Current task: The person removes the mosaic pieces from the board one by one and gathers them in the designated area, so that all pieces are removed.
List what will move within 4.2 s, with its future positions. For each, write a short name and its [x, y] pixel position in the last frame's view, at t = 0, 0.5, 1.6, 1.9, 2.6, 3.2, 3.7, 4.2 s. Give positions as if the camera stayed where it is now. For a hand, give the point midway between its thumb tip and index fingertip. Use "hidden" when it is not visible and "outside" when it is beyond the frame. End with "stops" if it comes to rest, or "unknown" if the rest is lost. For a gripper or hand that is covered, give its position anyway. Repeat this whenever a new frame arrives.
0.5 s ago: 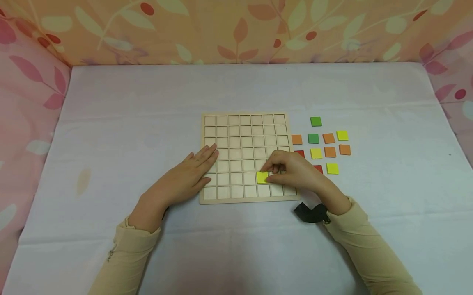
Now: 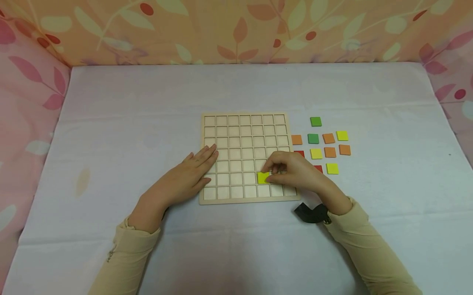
yellow square mosaic tile: [263, 178] [264, 178] [264, 178] [268, 176] [276, 175] [286, 174] [293, 173] [300, 172]
right hand: [265, 178] [265, 178] [268, 177] [271, 175] [279, 174] [288, 173] [295, 171] [302, 169]

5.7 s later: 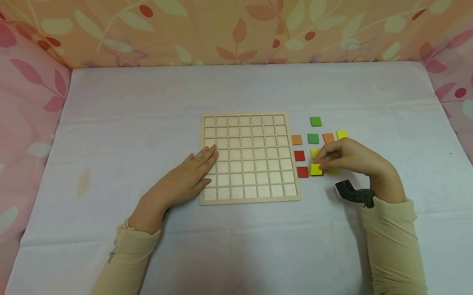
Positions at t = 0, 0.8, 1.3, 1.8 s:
yellow square mosaic tile: [316, 169] [327, 169] [335, 169] hidden
right hand: [318, 168] [328, 166] [337, 166] unknown

